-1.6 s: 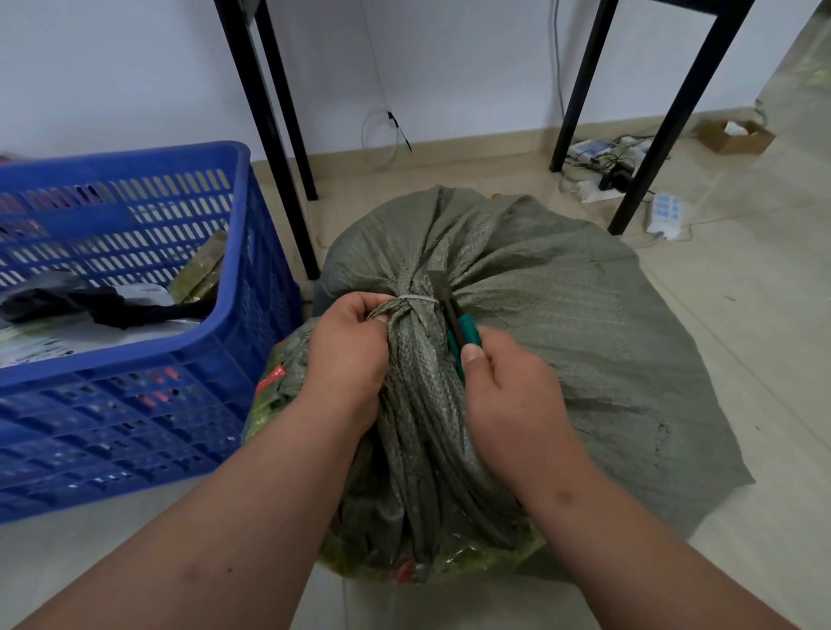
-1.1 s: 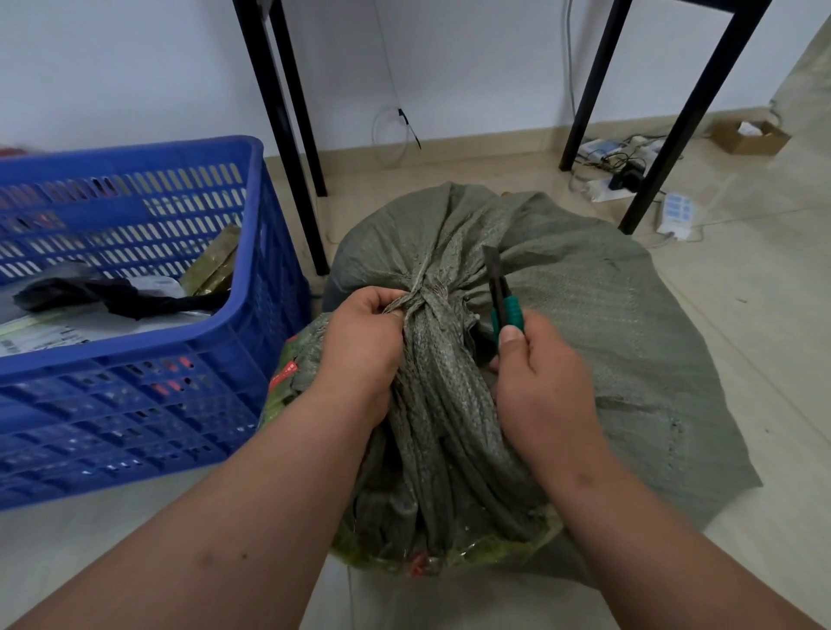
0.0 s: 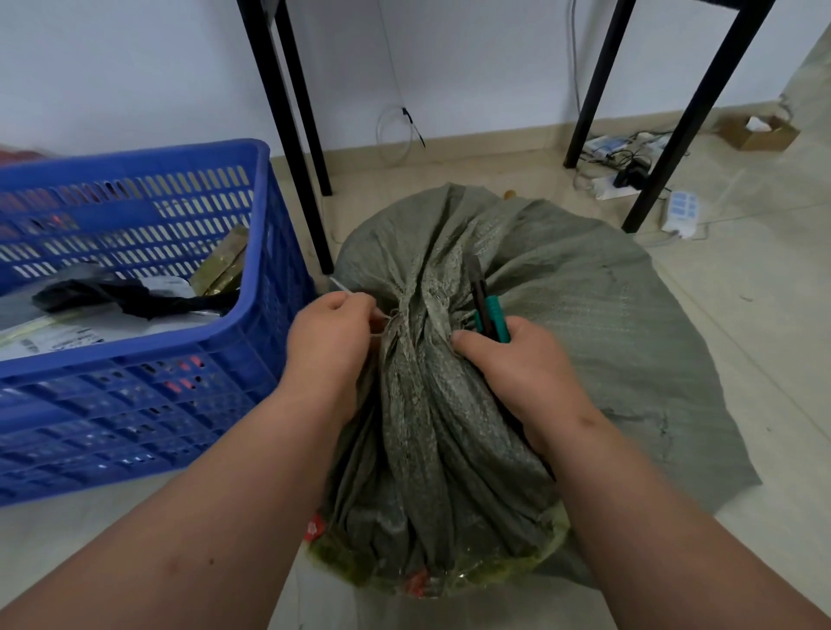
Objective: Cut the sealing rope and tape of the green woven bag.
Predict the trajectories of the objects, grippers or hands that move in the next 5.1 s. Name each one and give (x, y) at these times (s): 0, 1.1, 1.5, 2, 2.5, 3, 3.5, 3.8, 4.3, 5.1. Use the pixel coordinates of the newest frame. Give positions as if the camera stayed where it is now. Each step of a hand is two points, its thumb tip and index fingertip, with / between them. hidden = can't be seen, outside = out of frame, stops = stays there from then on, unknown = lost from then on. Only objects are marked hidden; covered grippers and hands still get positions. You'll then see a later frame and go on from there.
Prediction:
green woven sack: (487, 383) (500, 215) (460, 193) (507, 269) (557, 284) (513, 273) (451, 427) (428, 420) (443, 427) (420, 365)
green and black utility knife: (491, 318) (619, 81) (562, 57) (621, 241) (473, 256) (427, 290) (448, 242) (423, 243) (461, 249) (438, 258)
left hand: (370, 301)/(381, 319) (156, 556)/(120, 622) (470, 490)/(421, 327) (383, 271)/(349, 267) (437, 295)/(434, 302) (360, 253)/(328, 240) (340, 274)/(377, 260) (379, 259)/(384, 254) (389, 276)/(394, 264) (303, 224)/(282, 243)
right hand: (451, 326)/(468, 339) (550, 120)/(591, 86) (475, 43)/(524, 62) (572, 226)/(600, 226) (419, 271)/(447, 237) (368, 338)/(372, 286) (359, 265)/(404, 226) (345, 259)/(384, 234) (387, 263)/(425, 229) (403, 218)/(397, 186)

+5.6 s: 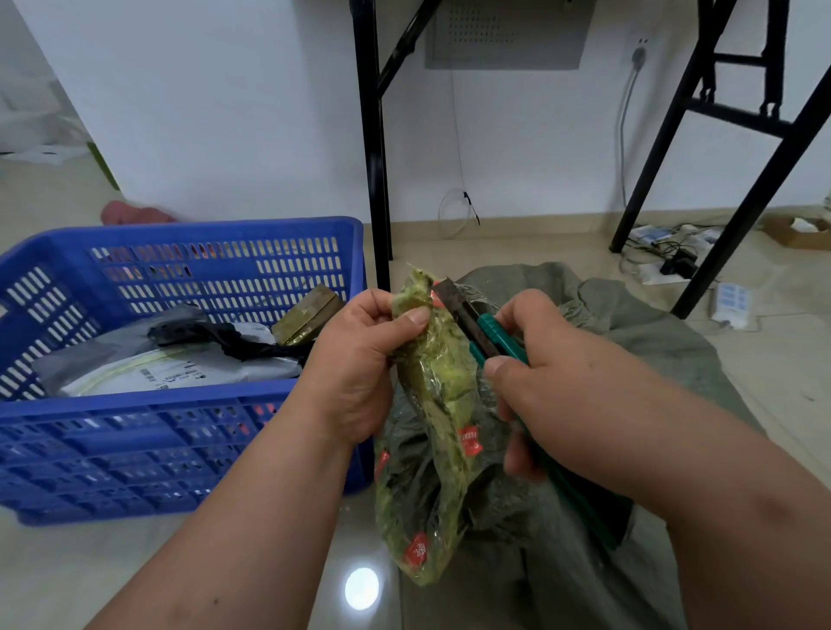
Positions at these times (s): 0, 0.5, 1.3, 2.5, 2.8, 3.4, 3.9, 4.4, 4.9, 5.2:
green woven sack: (519, 487) (512, 495) (512, 516) (500, 453) (503, 514) (505, 504) (516, 510) (528, 511) (534, 498) (519, 487)
green and black utility knife: (513, 357) (491, 349) (490, 368) (518, 356) (480, 355) (489, 356) (475, 356) (491, 380) (489, 379) (503, 397)
left hand: (433, 317)/(415, 311) (435, 320)/(428, 293) (429, 291)/(430, 309) (386, 283)/(398, 266) (405, 288)/(421, 284) (408, 291)/(415, 295) (425, 285)/(433, 295) (418, 301)/(425, 310) (428, 308)/(438, 317) (408, 299)/(418, 310)
right hand: (481, 346)/(483, 327) (462, 353)/(469, 330) (467, 375)/(475, 352) (487, 369)/(488, 344) (451, 372)/(462, 337) (465, 364)/(471, 339) (462, 374)/(473, 349) (478, 399)/(476, 371) (469, 387)/(472, 370) (492, 404)/(482, 391)

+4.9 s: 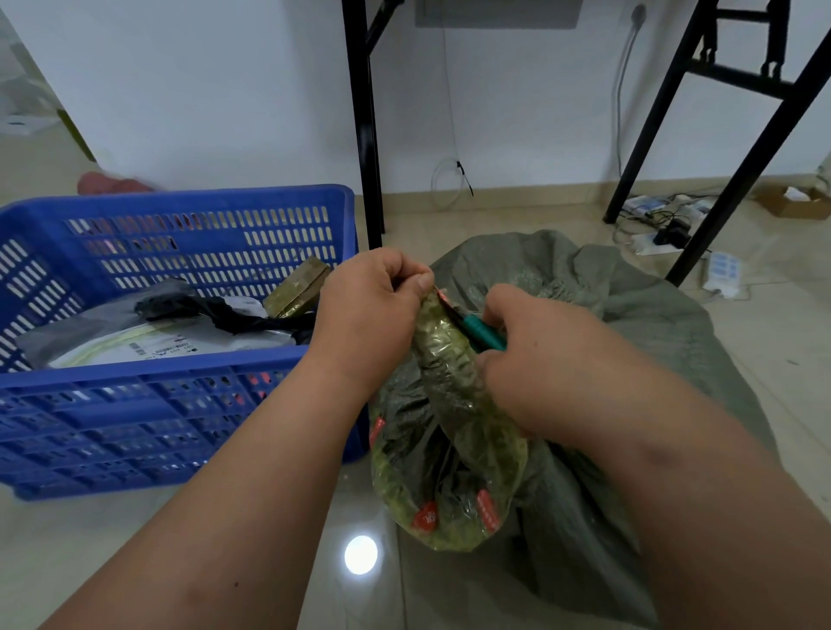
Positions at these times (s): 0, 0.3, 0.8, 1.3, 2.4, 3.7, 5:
green woven sack: (532, 455) (517, 445) (508, 450) (521, 464) (564, 426) (532, 464) (515, 467)
green and black utility knife: (488, 338) (502, 354) (496, 365) (525, 365) (575, 273) (505, 323) (500, 362)
left hand: (424, 269)/(436, 277) (404, 261)/(414, 271) (388, 257)/(398, 263) (408, 261)/(415, 250) (488, 291)/(508, 206) (455, 251)/(461, 210) (453, 229)/(432, 247)
right hand: (468, 346)/(471, 329) (492, 362)/(482, 349) (488, 369)/(477, 363) (449, 337)/(474, 331) (523, 282)/(547, 250) (495, 344)/(498, 309) (490, 381)/(516, 390)

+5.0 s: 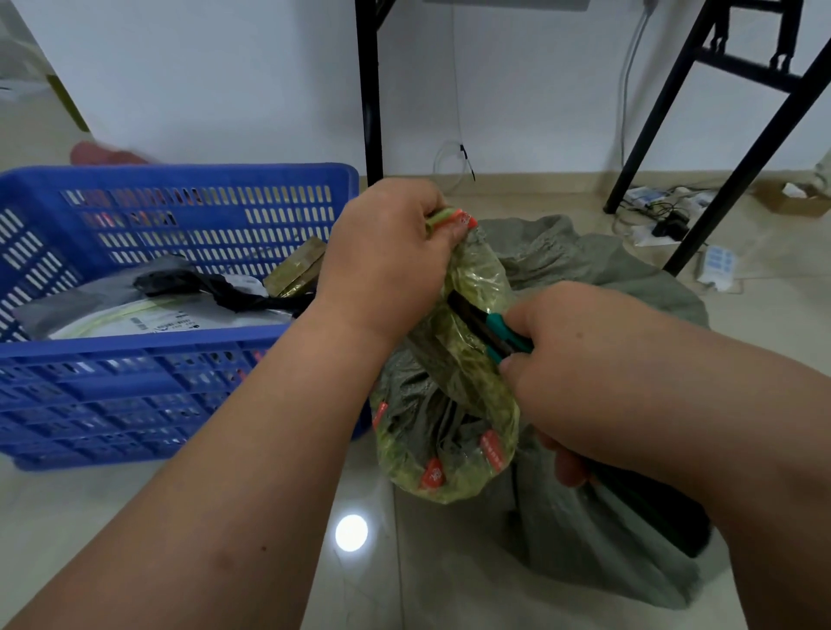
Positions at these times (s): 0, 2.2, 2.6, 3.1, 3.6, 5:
green woven sack: (519, 442) (499, 305) (522, 399) (505, 440) (507, 404) (542, 400)
green and black utility knife: (510, 340) (465, 366) (548, 335) (484, 350) (531, 368) (588, 290)
left hand: (467, 209)/(445, 227) (416, 209)/(403, 233) (402, 221)/(394, 241) (431, 204)/(424, 222) (383, 192)/(378, 209) (445, 291)/(436, 280)
right hand: (500, 359)/(526, 367) (474, 391)/(490, 392) (492, 340)/(488, 346) (476, 371)/(467, 366) (518, 372)/(479, 357) (544, 280)/(559, 260)

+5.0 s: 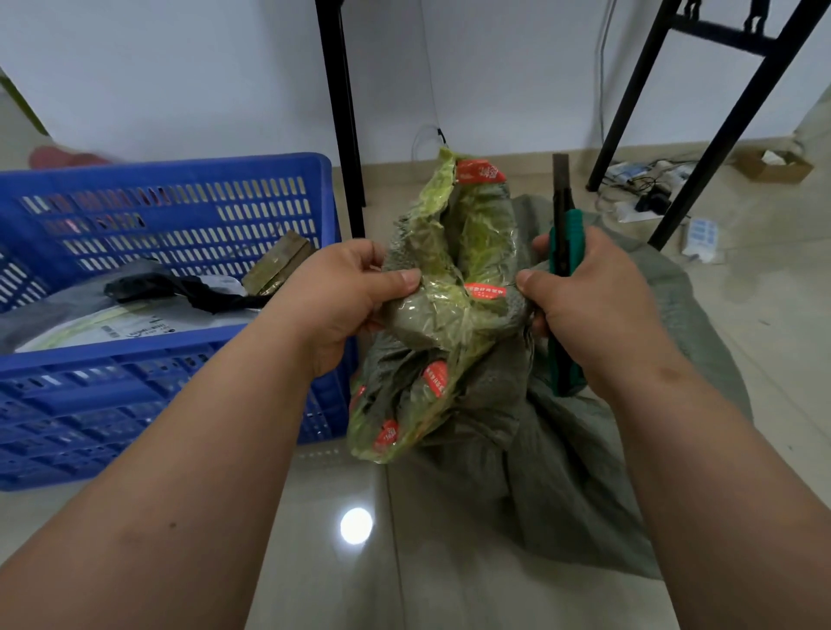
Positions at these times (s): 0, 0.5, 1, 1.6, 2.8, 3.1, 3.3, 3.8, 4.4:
green woven sack: (526, 383) (535, 382) (549, 390) (527, 392) (502, 350) (439, 353) (543, 260) (531, 307) (539, 328)
green and black utility knife: (566, 266) (543, 244) (526, 268) (521, 262) (565, 270) (483, 360) (468, 342) (427, 353) (418, 358)
left hand: (420, 277)/(410, 266) (459, 260)/(442, 258) (472, 348)/(464, 280) (427, 285)/(395, 163) (387, 195)/(387, 206) (340, 173)/(344, 200) (348, 154)/(344, 202) (369, 149)/(378, 177) (361, 167)/(378, 162)
right hand: (521, 259)/(535, 237) (504, 265)/(514, 229) (496, 290)/(492, 258) (488, 284)/(490, 257) (521, 215)/(533, 179) (430, 283)/(431, 256) (422, 260)/(427, 237) (401, 285)/(411, 263) (393, 284)/(403, 268)

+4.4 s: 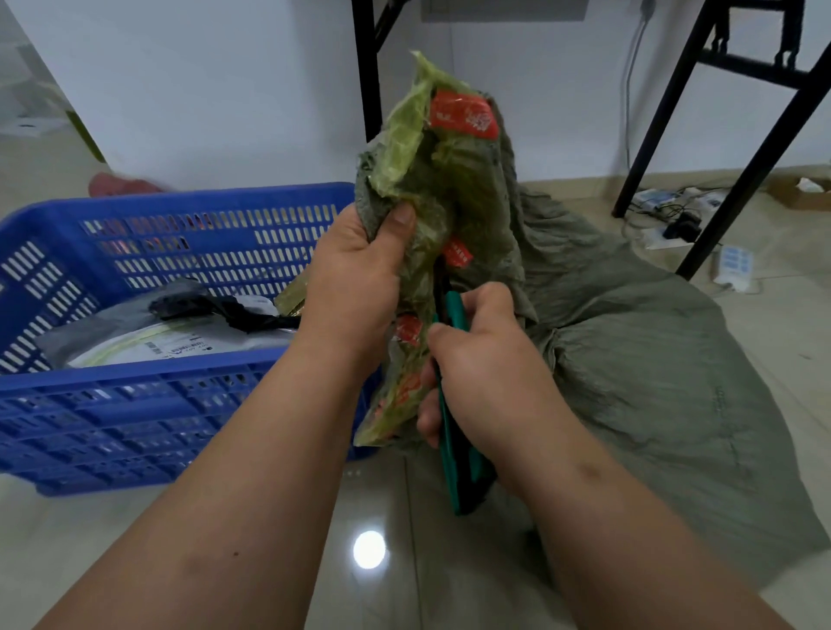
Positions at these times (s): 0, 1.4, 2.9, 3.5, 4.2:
green woven sack: (571, 364) (601, 379) (590, 304) (584, 377) (597, 368)
green and black utility knife: (452, 390) (538, 332) (531, 403) (493, 391) (500, 349)
left hand: (402, 208)/(417, 202) (397, 220)/(431, 269) (428, 292)/(437, 267) (435, 347)/(411, 366) (453, 337)/(440, 359)
right hand: (429, 317)/(439, 301) (478, 322)/(521, 301) (479, 324)/(472, 296) (482, 394)/(476, 372) (471, 350)/(476, 311)

